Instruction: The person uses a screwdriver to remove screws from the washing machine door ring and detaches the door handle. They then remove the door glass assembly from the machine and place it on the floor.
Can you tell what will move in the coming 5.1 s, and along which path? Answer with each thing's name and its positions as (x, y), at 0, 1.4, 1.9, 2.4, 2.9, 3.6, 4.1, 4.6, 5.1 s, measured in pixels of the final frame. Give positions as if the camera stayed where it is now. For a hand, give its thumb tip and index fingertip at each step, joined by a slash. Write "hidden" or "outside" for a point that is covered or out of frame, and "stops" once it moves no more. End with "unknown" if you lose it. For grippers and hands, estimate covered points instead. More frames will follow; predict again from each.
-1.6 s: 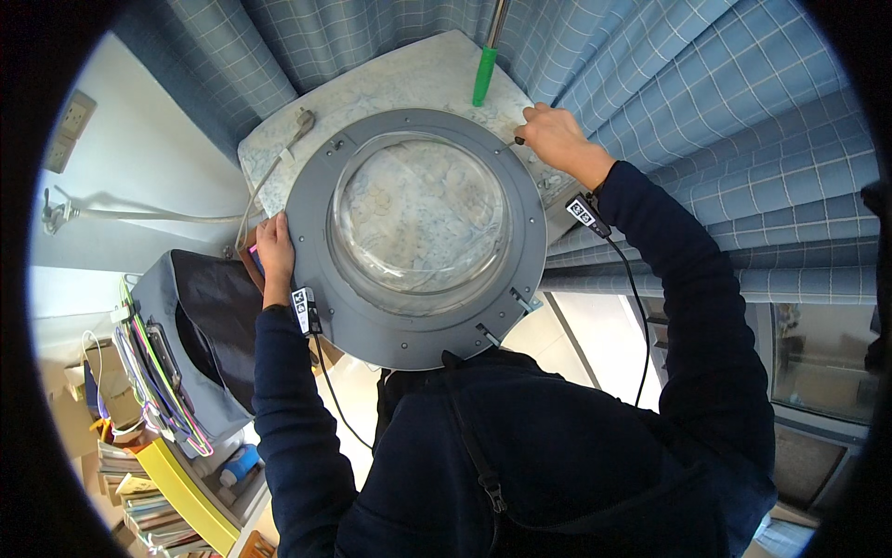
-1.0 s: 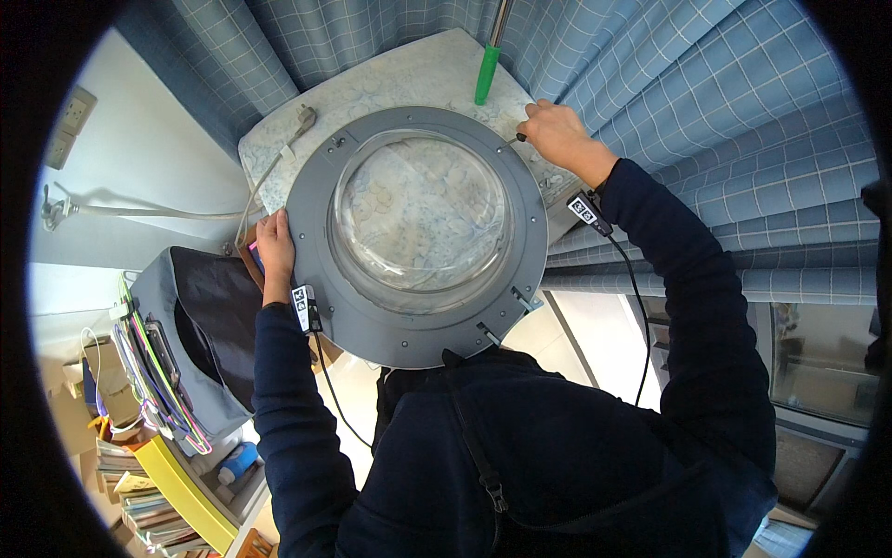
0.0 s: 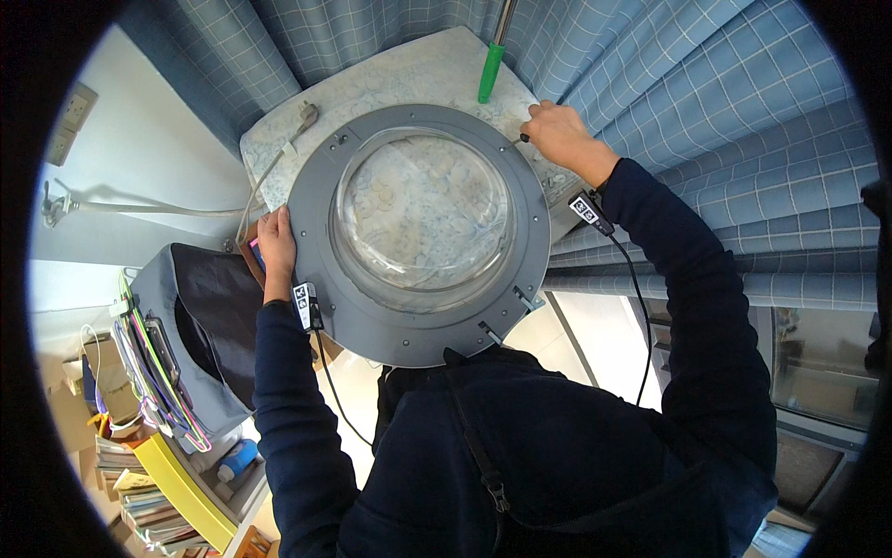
right hand: (534, 135)/(533, 132) (533, 134)/(534, 134) (521, 125)/(520, 124) (518, 121)/(518, 119) (520, 124)/(518, 120) (521, 125)/(524, 122) (519, 130)/(520, 124) (515, 125)/(516, 118) (505, 124)/(509, 117)

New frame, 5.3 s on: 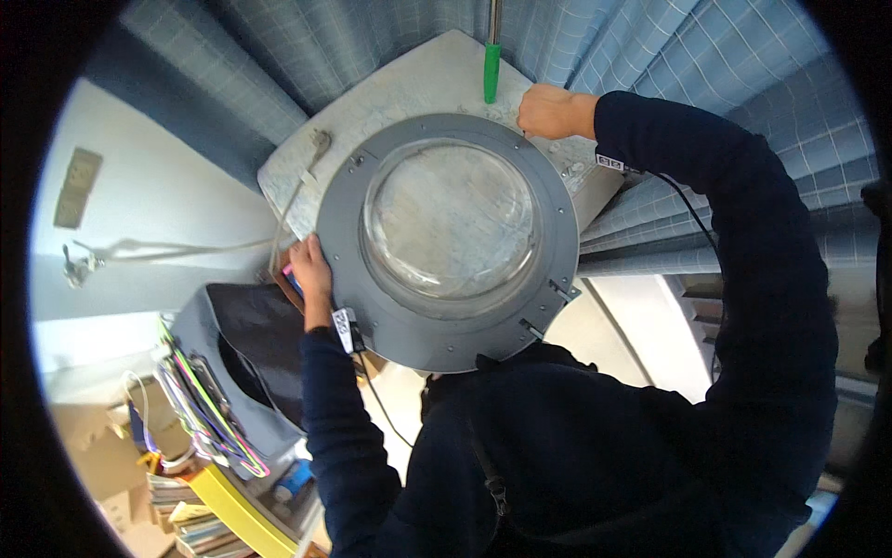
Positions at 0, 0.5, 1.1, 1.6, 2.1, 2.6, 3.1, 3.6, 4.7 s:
right hand: (533, 128)/(538, 125) (517, 130)/(517, 127) (515, 125)/(517, 123) (527, 139)/(525, 132) (539, 135)/(541, 131) (537, 130)/(538, 125) (523, 129)/(527, 127) (536, 138)/(542, 132) (530, 126)/(527, 122)

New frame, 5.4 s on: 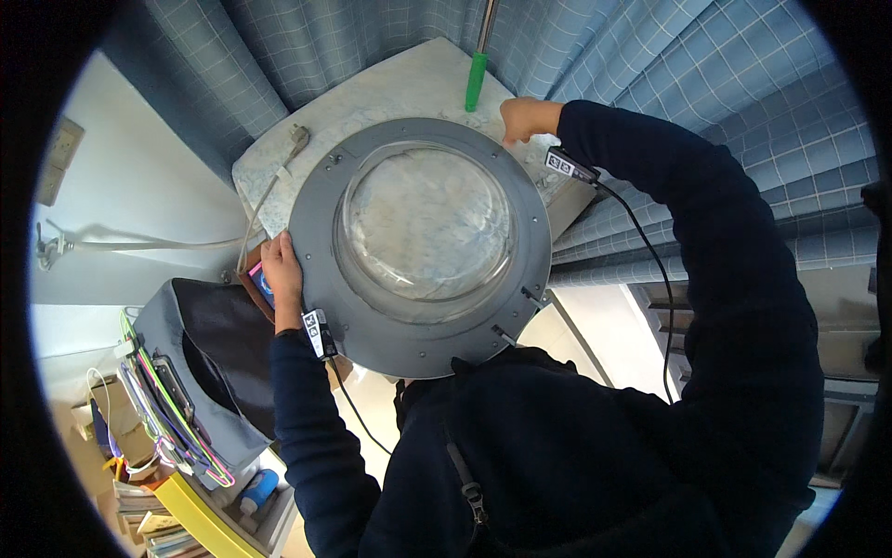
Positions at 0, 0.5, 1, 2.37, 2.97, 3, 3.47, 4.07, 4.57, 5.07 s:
black-handled screwdriver: (507, 146) (505, 141) (504, 143) (566, 213) (562, 211) (560, 213) (561, 208) (561, 208) (563, 212) (565, 214)
right hand: (508, 137)/(515, 135) (510, 144)/(517, 132) (504, 144)/(514, 134) (571, 220)/(571, 211) (572, 211)/(568, 208) (571, 210)/(567, 209) (574, 209)/(566, 202) (571, 212)/(564, 203) (572, 214)/(570, 207) (569, 220)/(571, 213)

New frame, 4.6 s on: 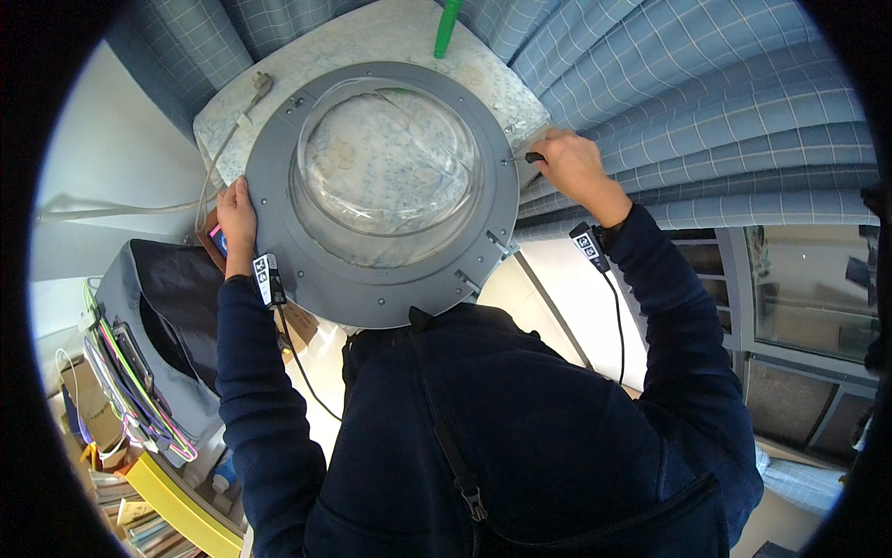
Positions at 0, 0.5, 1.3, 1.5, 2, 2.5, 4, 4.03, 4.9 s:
black-handled screwdriver: (532, 158) (535, 161) (528, 168) (527, 167) (530, 158) (533, 156) (507, 161) (506, 160) (514, 145)
left hand: (241, 179)/(242, 178) (242, 180)/(242, 179) (509, 191)/(494, 174) (494, 176)/(484, 169) (489, 171)/(484, 169) (487, 173)/(482, 171) (488, 173)/(483, 171) (488, 173)/(483, 171) (295, 299)/(277, 305)
right hand: (541, 161)/(540, 153) (539, 167)/(541, 160) (536, 173)/(530, 163) (534, 172)/(528, 162) (537, 164)/(529, 152) (543, 157)/(533, 148) (516, 155)/(515, 150) (516, 154)/(514, 149) (516, 134)/(516, 127)

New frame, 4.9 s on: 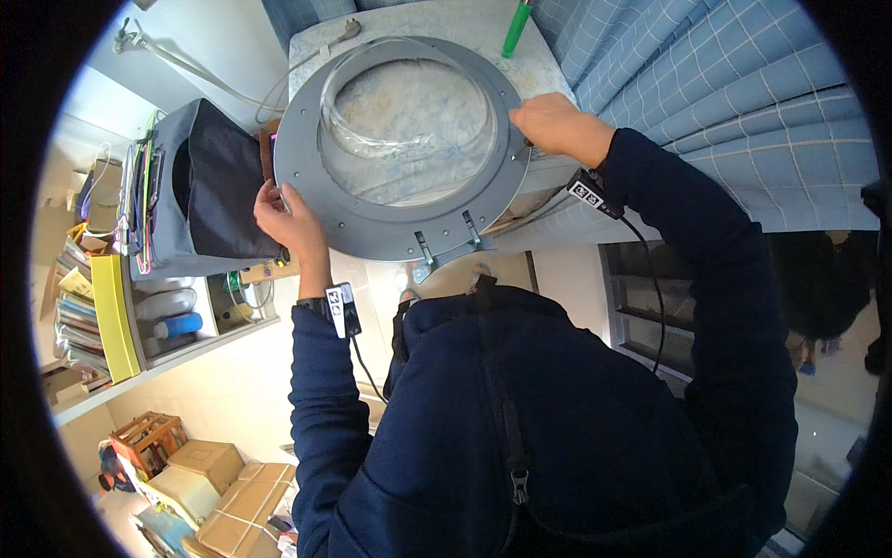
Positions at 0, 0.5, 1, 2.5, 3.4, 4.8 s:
left hand: (286, 185)/(273, 184) (312, 179)/(287, 177) (313, 180)/(294, 177) (313, 183)/(300, 179) stops
right hand: (532, 131)/(535, 126) (533, 129)/(543, 122) (526, 139)/(531, 126) (546, 139)/(552, 127) (530, 138)/(536, 128) (544, 137)/(553, 130)

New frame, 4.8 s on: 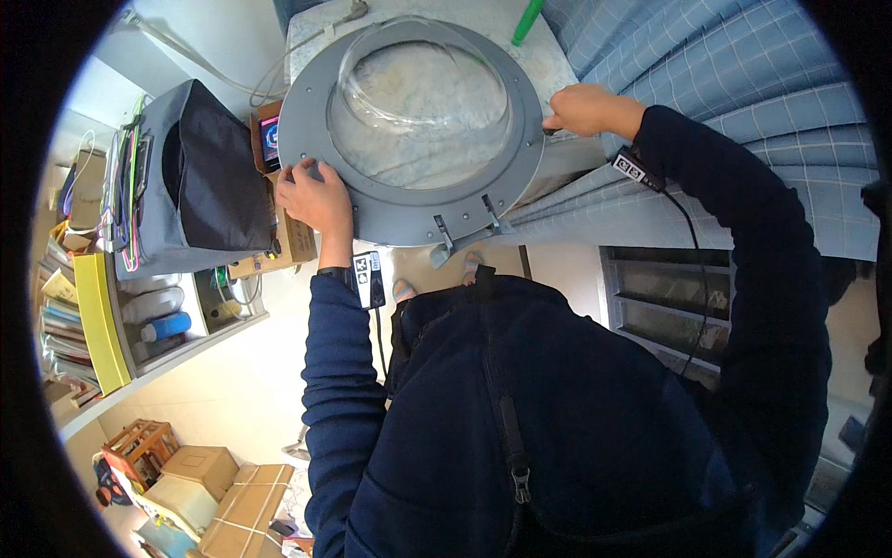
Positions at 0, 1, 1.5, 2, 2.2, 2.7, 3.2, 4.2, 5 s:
black-handled screwdriver: (548, 131) (549, 131) (544, 134) (538, 133) (547, 128) (546, 135) (551, 135) (546, 262) (454, 276)
left hand: (321, 167)/(309, 162) (320, 167)/(308, 164) (320, 168)/(308, 164) (321, 167)/(308, 164) (319, 167)/(305, 163) (319, 169)/(302, 165) (303, 179)/(289, 178) (316, 269)/(308, 269) (434, 445)/(425, 448)
right hand: (557, 125)/(565, 118) (554, 137)/(561, 127) (554, 136)/(556, 121) (554, 137)/(555, 124) (552, 137)/(563, 124) (559, 131)/(562, 128) (557, 144)/(567, 132) (545, 257)/(553, 266) (461, 276)/(474, 279)

